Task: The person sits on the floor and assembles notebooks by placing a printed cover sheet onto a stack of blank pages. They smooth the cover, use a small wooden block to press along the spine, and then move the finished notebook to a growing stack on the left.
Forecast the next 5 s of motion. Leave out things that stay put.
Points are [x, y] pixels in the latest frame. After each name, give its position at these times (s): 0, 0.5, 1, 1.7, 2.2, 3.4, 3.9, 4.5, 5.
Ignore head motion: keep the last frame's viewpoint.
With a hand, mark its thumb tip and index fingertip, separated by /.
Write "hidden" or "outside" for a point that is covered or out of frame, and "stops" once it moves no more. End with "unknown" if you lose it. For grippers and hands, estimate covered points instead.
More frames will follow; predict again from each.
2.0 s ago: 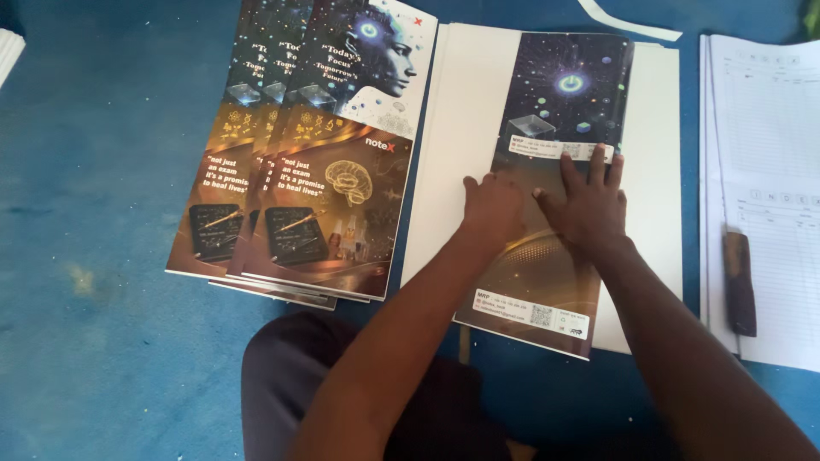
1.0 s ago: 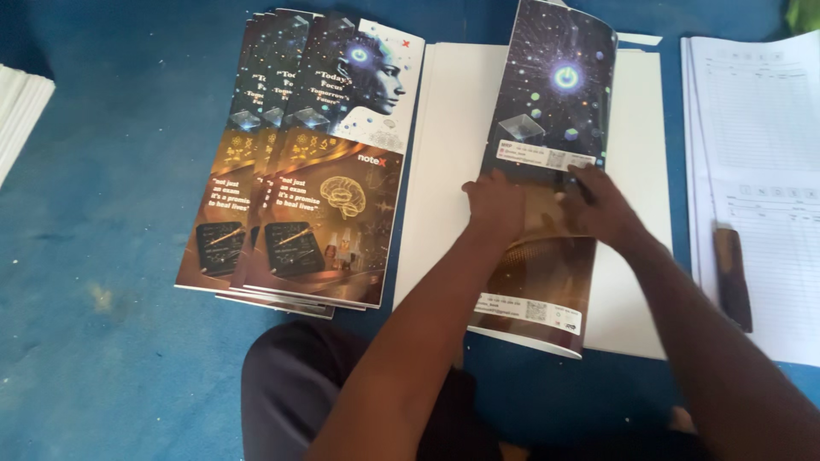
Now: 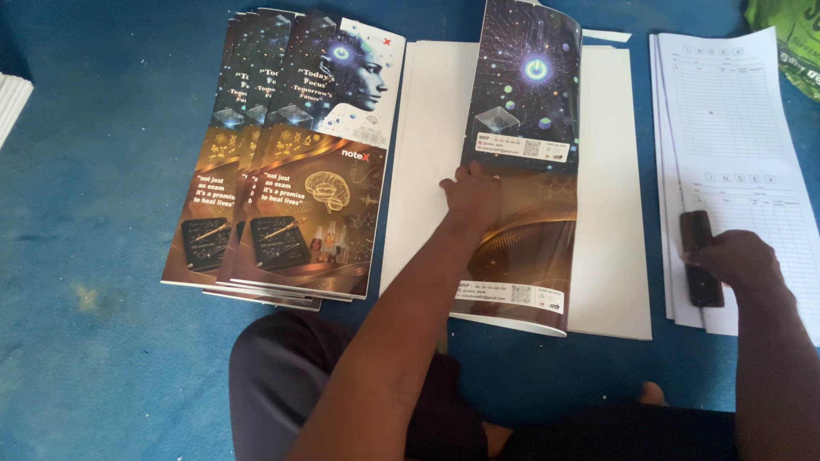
printed notebook cover sheet: [520, 173] [525, 172] [528, 170] [522, 172] [525, 177] [528, 166] [532, 155] [531, 152] [527, 150]
small wooden block: [701, 259] [577, 200] [577, 184] [582, 128] [590, 91] [591, 61] [593, 113] [592, 181] [590, 226]
left hand: [493, 192]/[489, 184] [496, 198]/[494, 184] [494, 194]/[496, 184] [493, 203]/[497, 180] [494, 211]/[499, 176] [496, 217]/[500, 169] [502, 204]/[504, 157] [501, 195]/[501, 155] [495, 181]/[498, 157]
right hand: [691, 259]/[716, 258] [583, 213]/[571, 181] [584, 197]/[579, 168] [589, 143]/[589, 114] [593, 104]/[596, 79] [598, 75]/[598, 52] [597, 126]/[592, 96] [598, 195]/[587, 167] [602, 235]/[589, 212]

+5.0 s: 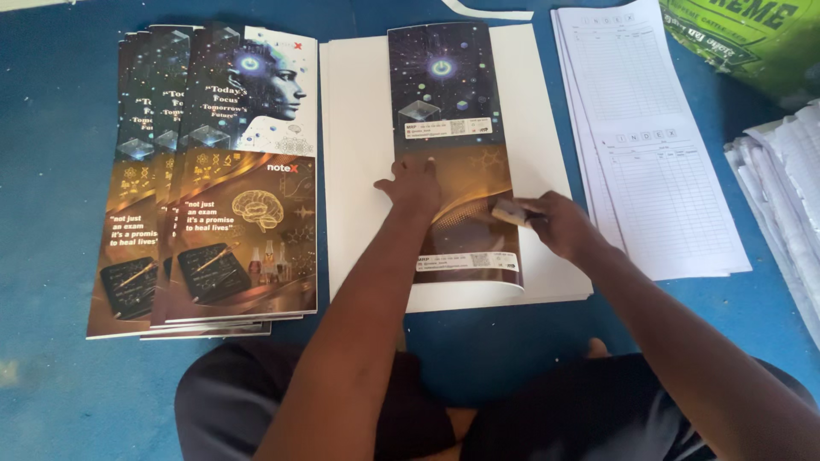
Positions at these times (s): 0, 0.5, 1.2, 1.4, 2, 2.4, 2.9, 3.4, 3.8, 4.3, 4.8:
printed notebook cover sheet: [454, 151] [455, 154] [454, 155] [454, 155] [452, 153] [455, 151] [443, 159] [428, 148] [362, 136] [324, 139] [234, 155]
printed notebook cover sheet: [538, 154] [538, 154] [538, 154] [538, 154] [538, 154] [538, 154] [538, 154] [538, 154] [538, 154] [452, 170] [446, 172]
small wooden block: [519, 214] [520, 256] [525, 284] [553, 216] [634, 212] [638, 224] stops
left hand: [429, 184]/[428, 161] [430, 182]/[428, 161] [431, 202]/[430, 160] [429, 203]/[431, 159] [432, 205]/[427, 159] [431, 200]/[419, 164] [508, 240]/[472, 192] [469, 212]/[450, 181] [353, 179]/[343, 170] [270, 175]/[266, 165] [156, 197]/[159, 182]
right hand: [531, 220]/[517, 201] [530, 261]/[507, 245] [529, 282]/[508, 277] [560, 227]/[552, 207] [599, 197]/[606, 180] [512, 214]/[525, 205] [519, 190]/[498, 217] [538, 221]/[577, 212] [534, 232]/[569, 227] [547, 226]/[569, 221] [544, 214]/[574, 211]

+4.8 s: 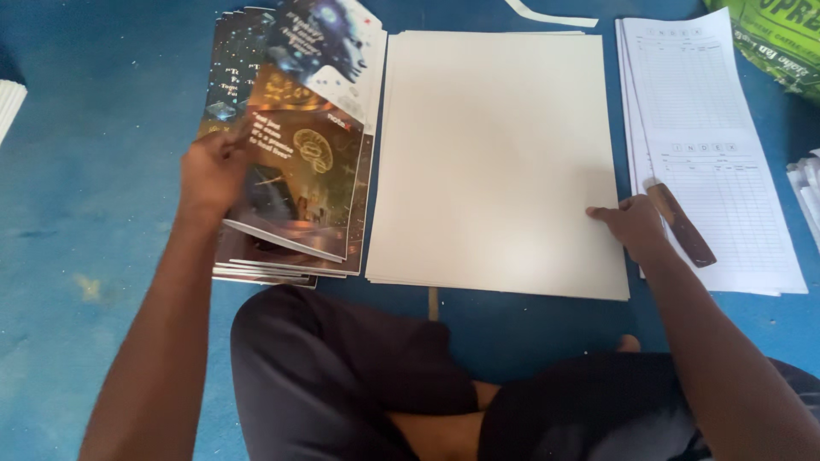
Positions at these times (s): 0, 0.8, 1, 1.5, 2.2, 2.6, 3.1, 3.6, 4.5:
printed notebook cover sheet: [307, 122] [316, 137] [317, 137] [305, 134] stops
printed notebook cover sheet: [497, 159] [502, 153] [514, 151] [513, 153] [505, 153] [520, 148] [533, 149] [545, 151] [521, 149]
left hand: [238, 150]/[242, 138] [345, 173]/[336, 160] [391, 181]/[382, 165] [390, 192]/[365, 184] [396, 203]/[387, 192] [419, 201]/[402, 193] [411, 186]/[397, 171] [419, 181]/[411, 168] [425, 179]/[425, 176]
right hand: [587, 212]/[618, 213] [587, 206]/[613, 208] [603, 201]/[625, 200] [592, 209]/[631, 203] [587, 208]/[629, 202] [605, 210]/[644, 201] [649, 190]/[660, 182] [663, 186]/[666, 170] [510, 161]/[515, 127]

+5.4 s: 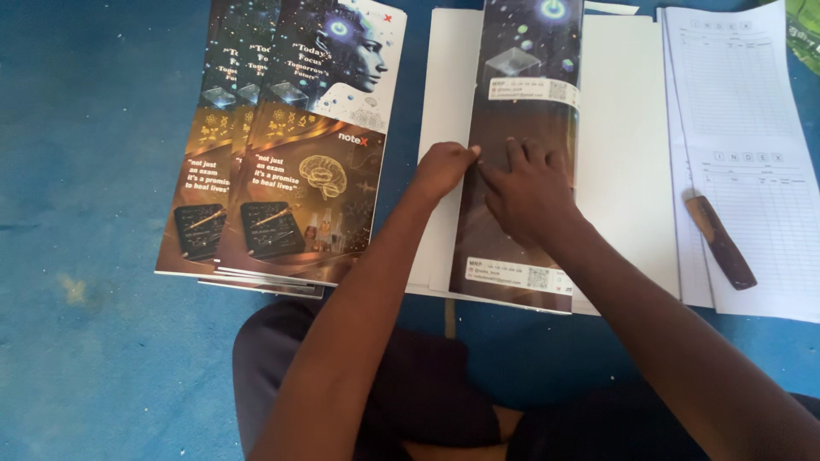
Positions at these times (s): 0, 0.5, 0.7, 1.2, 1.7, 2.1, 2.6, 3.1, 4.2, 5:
printed notebook cover sheet: [523, 125] [520, 131] [519, 133] [518, 137] [517, 140] [516, 140] [513, 144] [519, 138] [513, 134] [511, 133]
small wooden block: [719, 241] [719, 241] [719, 241] [719, 241] [719, 241] [719, 241] [719, 241] [719, 241] [719, 234] [569, 163]
left hand: [473, 151]/[461, 172] [473, 157]/[457, 170] [470, 157]/[447, 158] [466, 169]/[446, 156] [456, 167]/[445, 158] [451, 165]/[447, 157] [479, 178]/[476, 153] [486, 192]/[482, 157] [483, 182]/[504, 142] [480, 186]/[501, 141]
right hand: [488, 198]/[483, 165] [518, 151]/[556, 98] [513, 156]/[551, 103] [505, 163]/[542, 107] [500, 165]/[539, 111] [500, 168]/[538, 111] [499, 165]/[531, 119] [501, 167]/[532, 123] [709, 247]/[734, 226] [580, 183]/[572, 151]

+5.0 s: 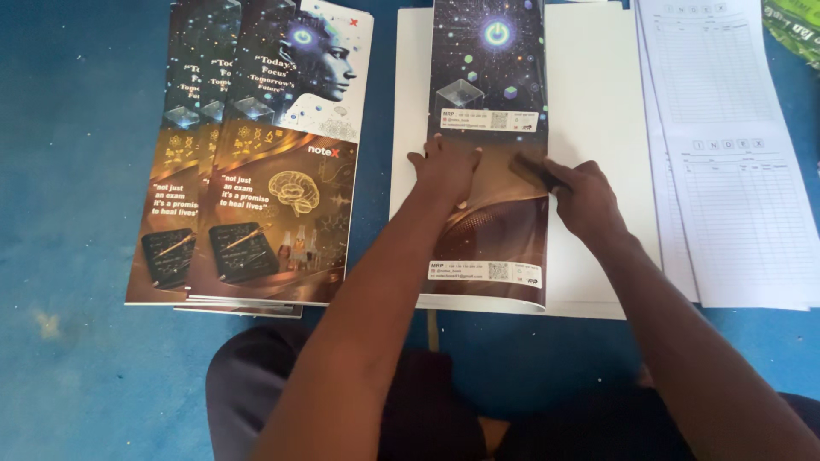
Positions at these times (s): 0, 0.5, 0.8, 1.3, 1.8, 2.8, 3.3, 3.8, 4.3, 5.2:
small wooden block: [542, 175] [549, 115] [556, 78] [554, 27] outside [553, 106] [550, 177] [547, 233] [546, 290] [720, 219]
left hand: [459, 199]/[478, 152] [466, 203]/[483, 151] [468, 202]/[484, 152] [470, 209]/[487, 149] [468, 208]/[481, 151] [477, 202]/[490, 140] [470, 201]/[484, 141] [465, 201]/[481, 140] [467, 199]/[482, 139] [461, 195]/[458, 165]
right hand: [558, 191]/[548, 160] [564, 139]/[559, 104] [570, 107]/[567, 71] [568, 62]/[569, 29] [561, 26]/outside [571, 128]/[561, 99] [568, 189]/[554, 166] [565, 238]/[544, 216] [567, 290]/[538, 274] [717, 221]/[729, 199]

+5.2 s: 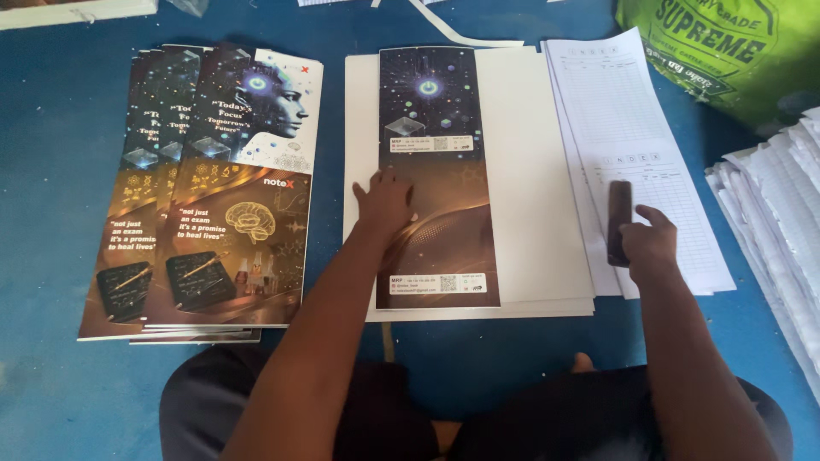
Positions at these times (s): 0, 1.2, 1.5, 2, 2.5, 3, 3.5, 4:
printed notebook cover sheet: [434, 168] [422, 171] [419, 168] [345, 157] [253, 168] [253, 172] [261, 170] [261, 170]
small wooden block: [620, 223] [639, 251] stops
white-backed cover sheet: [532, 174] [532, 174] [532, 174] [532, 174] [532, 174] [532, 174] [532, 174] [448, 187]
left hand: [413, 218]/[408, 192] [488, 264]/[460, 216] [465, 248]/[467, 218] [324, 226]/[317, 191] [219, 250]/[208, 216] [200, 260]/[179, 218] [323, 245]/[311, 235] [351, 251]/[342, 243]
right hand: [623, 227]/[631, 209] [494, 229]/[479, 241] [539, 243]/[561, 236] [540, 243]/[581, 240] [549, 242]/[594, 235] [546, 244]/[583, 224] [536, 254]/[575, 240] [556, 239]/[583, 227]

